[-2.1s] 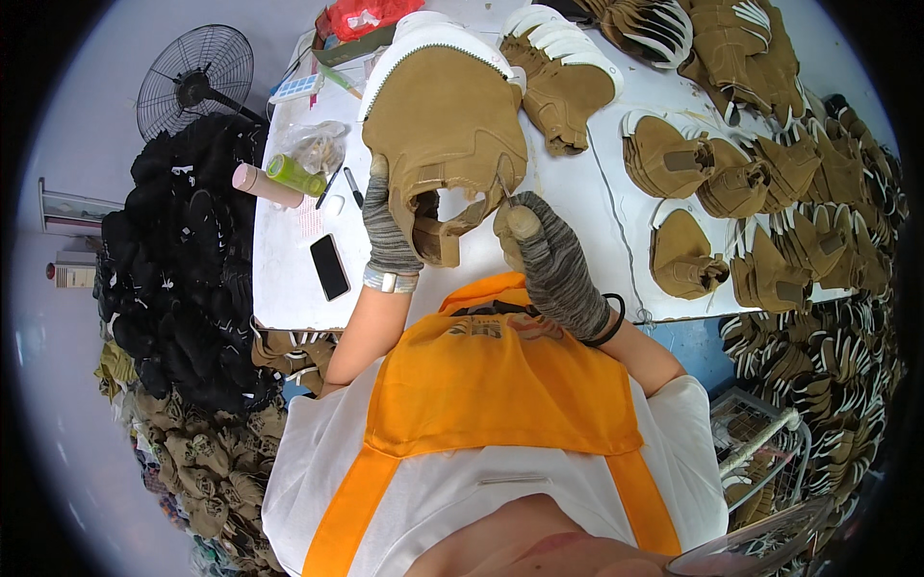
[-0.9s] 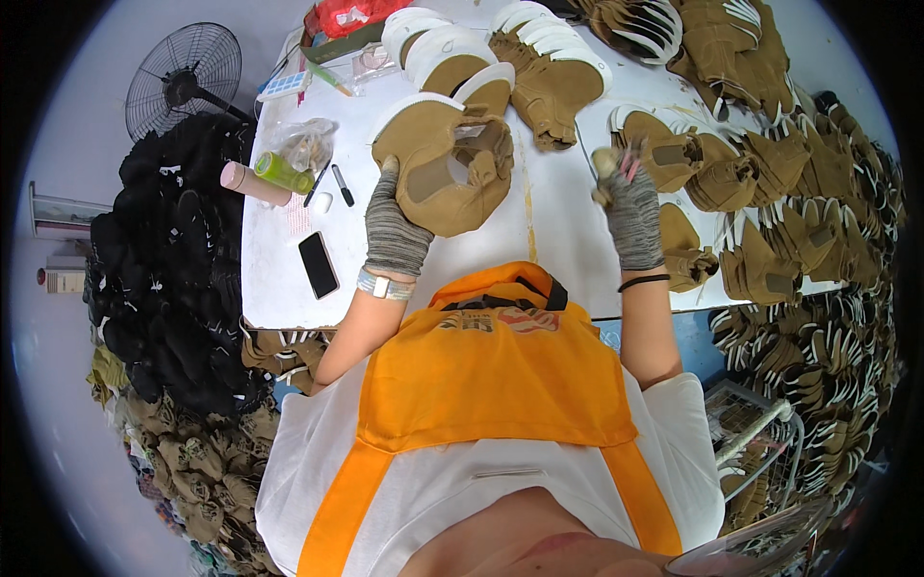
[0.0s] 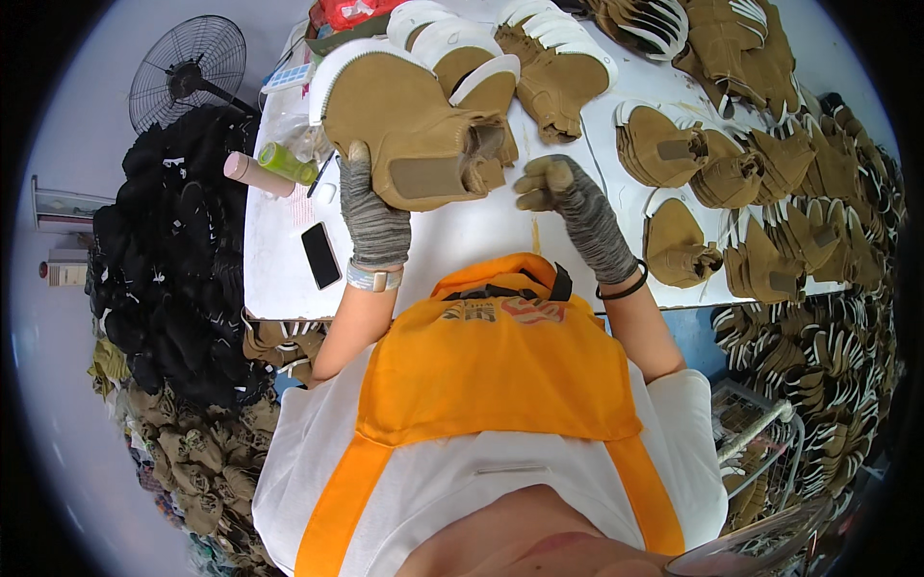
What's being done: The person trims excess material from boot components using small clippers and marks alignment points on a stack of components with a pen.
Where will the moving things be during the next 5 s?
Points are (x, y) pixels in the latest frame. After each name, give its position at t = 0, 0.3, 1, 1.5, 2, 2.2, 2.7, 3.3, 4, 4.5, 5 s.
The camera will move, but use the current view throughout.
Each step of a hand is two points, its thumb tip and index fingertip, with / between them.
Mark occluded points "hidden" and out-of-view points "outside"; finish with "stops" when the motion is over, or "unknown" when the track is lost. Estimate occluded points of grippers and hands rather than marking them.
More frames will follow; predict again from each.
tan suede boot upper with white toe edge: (404, 130) (409, 132) (479, 183) (484, 163) (457, 197) (462, 208) (480, 210) (440, 183) (441, 181) (449, 179) (467, 197)
small pink thread clippers: hidden hidden (589, 222) (589, 222) (589, 222) (589, 222) (589, 222) (598, 158) (471, 218) (479, 217) hidden
left hand: (357, 150)/(368, 126) (355, 152)/(360, 124) (420, 221)/(429, 230) (474, 224)/(476, 230) (478, 255)/(464, 247) (480, 260)/(467, 252) (430, 227)/(447, 231) (439, 229)/(439, 213) (466, 248)/(455, 229) (464, 243)/(463, 227) (430, 212)/(439, 206)
right hand: (546, 181)/(535, 174) (528, 166)/(505, 169) (513, 186)/(496, 188) (493, 209)/(491, 199) (498, 234)/(492, 217) (493, 243)/(493, 221) (598, 205)/(608, 198) (583, 175)/(575, 167) (489, 234)/(477, 202) (499, 237)/(486, 226) (582, 182)/(575, 163)

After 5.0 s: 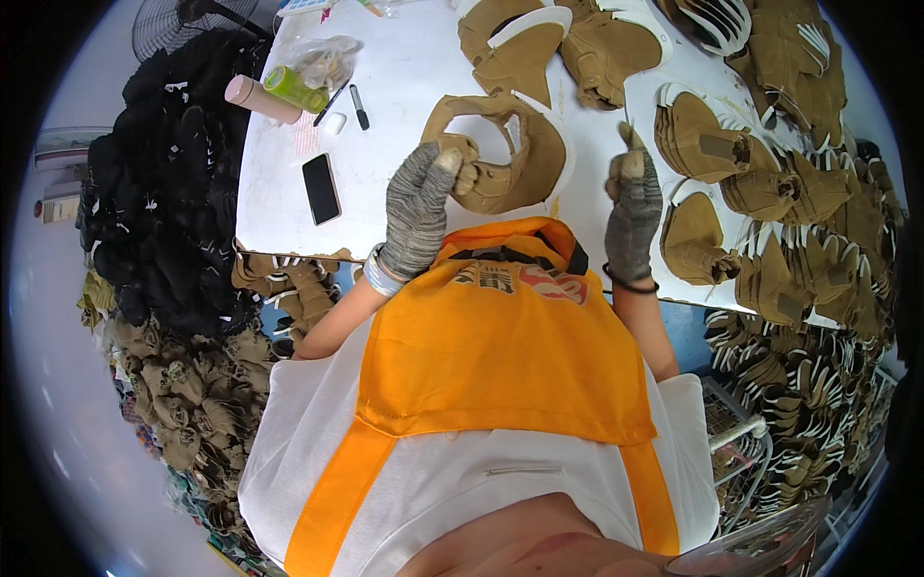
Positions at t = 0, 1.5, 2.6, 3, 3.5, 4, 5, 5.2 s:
tan suede boot upper with white toe edge: (498, 151) (482, 136) (447, 130) (406, 130) (420, 124) (422, 130) (438, 128) (438, 127)
small pink thread clippers: hidden (612, 238) (607, 211) (606, 207) (576, 193) (489, 159) (515, 169) (503, 175)
left hand: (454, 162)/(464, 156) (381, 153)/(404, 162) (378, 155)/(415, 122) (388, 160)/(370, 123) (409, 157)/(387, 118) (419, 166)/(404, 120) (447, 153)/(439, 108) (445, 152)/(435, 107)
right hand: (625, 160)/(618, 137) (523, 147)/(509, 124) (523, 165)/(506, 141) (607, 215)/(619, 209) (537, 184)/(533, 154) (492, 186)/(494, 137) (506, 189)/(513, 145) (502, 191)/(505, 145)

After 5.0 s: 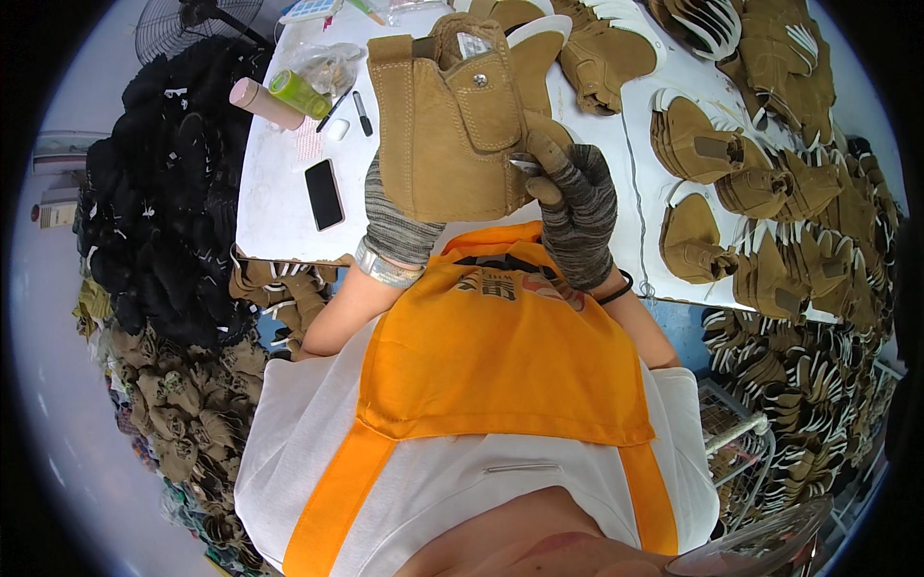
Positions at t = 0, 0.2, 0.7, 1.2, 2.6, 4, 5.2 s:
tan suede boot upper with white toe edge: (450, 127) (450, 125) (453, 124) (456, 121) (459, 114) (423, 119) (442, 180)
small pink thread clippers: (525, 166) (514, 172) (525, 164) (520, 163) (527, 154) (621, 213) (627, 216)
left hand: (459, 152)/(451, 108) (457, 150)/(446, 107) (455, 152)/(443, 110) (454, 149)/(448, 108) (462, 151)/(443, 110) (376, 134)/(417, 109) (396, 201)/(411, 197)
right hand: (519, 184)/(527, 141) (516, 186)/(520, 141) (522, 185)/(527, 142) (524, 186)/(528, 144) (528, 173)/(531, 136) (623, 215)/(631, 207) (489, 188)/(483, 185)

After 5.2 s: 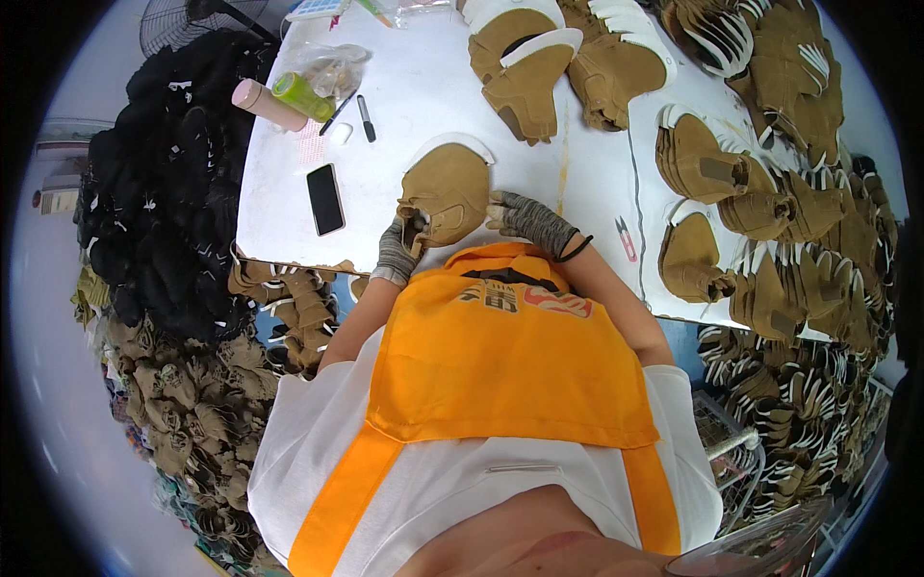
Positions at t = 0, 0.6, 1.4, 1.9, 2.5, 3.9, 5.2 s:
tan suede boot upper with white toe edge: (446, 192) (444, 180) (463, 222) stops
tan suede boot upper with white toe edge: (525, 91) (513, 61) (538, 79) (505, 79) (483, 72) (535, 121) (498, 115)
left hand: (399, 208)/(414, 205) (448, 222)/(440, 193) (474, 90)/(483, 71) (412, 95)/(441, 69) (380, 107)/(422, 75) (495, 156)/(489, 109) (460, 155)/(460, 111)
right hand: (493, 203)/(486, 199) (547, 63)/(563, 35) (660, 67)/(674, 31) (595, 152)/(584, 91) (602, 147)/(574, 126) (573, 150)/(562, 133) (653, 123)/(651, 106)

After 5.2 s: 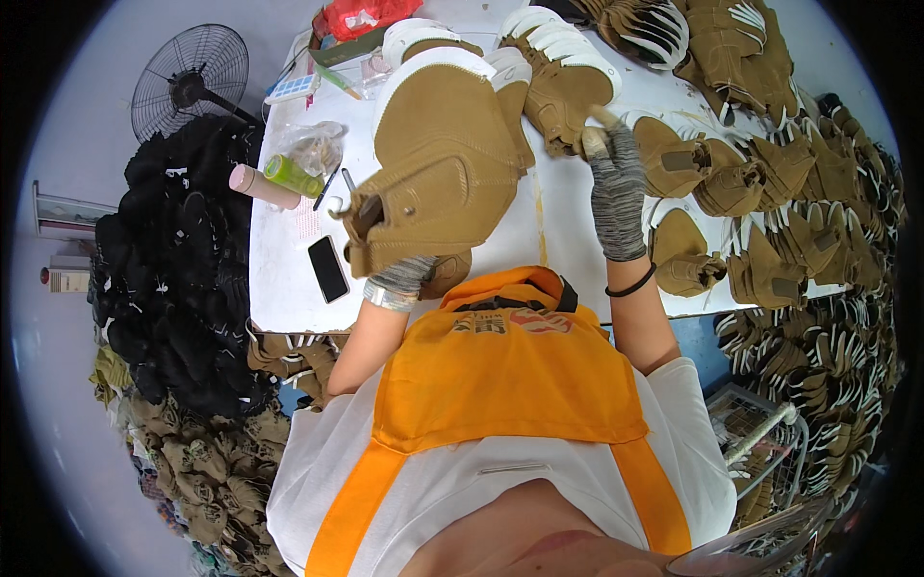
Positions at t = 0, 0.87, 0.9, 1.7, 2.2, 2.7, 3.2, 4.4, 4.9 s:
tan suede boot upper with white toe edge: (436, 166) (436, 147) (436, 147) (416, 147) (449, 182) (395, 199) (394, 212) (447, 159) (484, 203)
left hand: (431, 207)/(425, 169) (388, 178)/(413, 153) (387, 178)/(412, 153) (370, 180)/(396, 153) (398, 204)/(419, 178) (347, 231)/(384, 198) (400, 239)/(406, 205) (469, 209)/(454, 172) (476, 191)/(468, 159)
right hand: (588, 135)/(586, 120) (578, 171)/(547, 131) (562, 183)/(543, 138) (540, 172)/(530, 158) (527, 172)/(513, 183) (499, 183)/(504, 167) (439, 237)/(447, 225) (492, 209)/(499, 198) (504, 223)/(501, 208)

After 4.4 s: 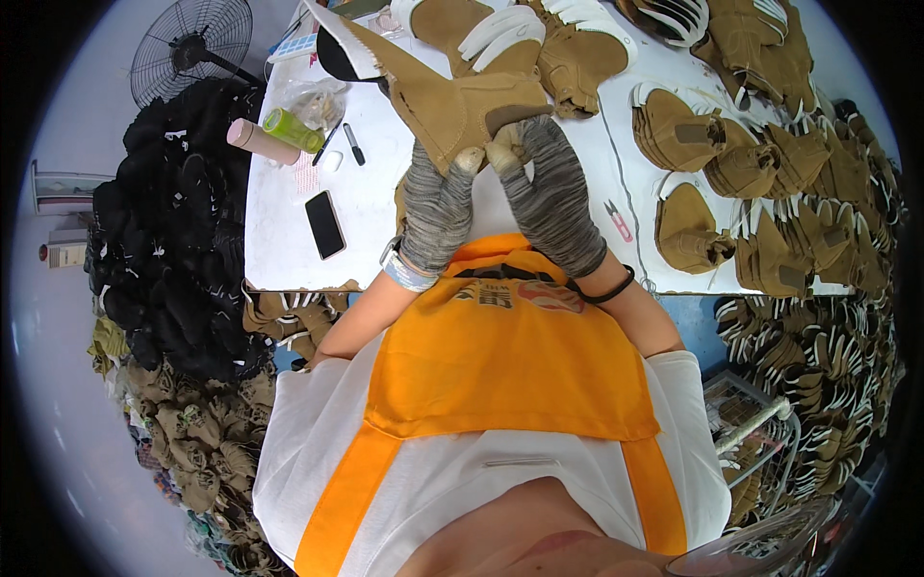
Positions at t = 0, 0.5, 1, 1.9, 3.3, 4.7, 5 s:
tan suede boot upper with white toe edge: (450, 101) (488, 150) (483, 204) (485, 204) (496, 208) (495, 208) (487, 206)
left hand: (471, 152)/(458, 116) (480, 136)/(473, 106) (505, 165)/(517, 136) (504, 166)/(515, 147) (501, 178)/(515, 159) (508, 178)/(520, 160) (499, 190)/(520, 169)
right hand: (497, 154)/(504, 143) (509, 171)/(506, 155) (515, 210)/(511, 187) (508, 209)/(515, 182) (529, 216)/(526, 195) (528, 214)/(530, 198) (512, 222)/(509, 204)

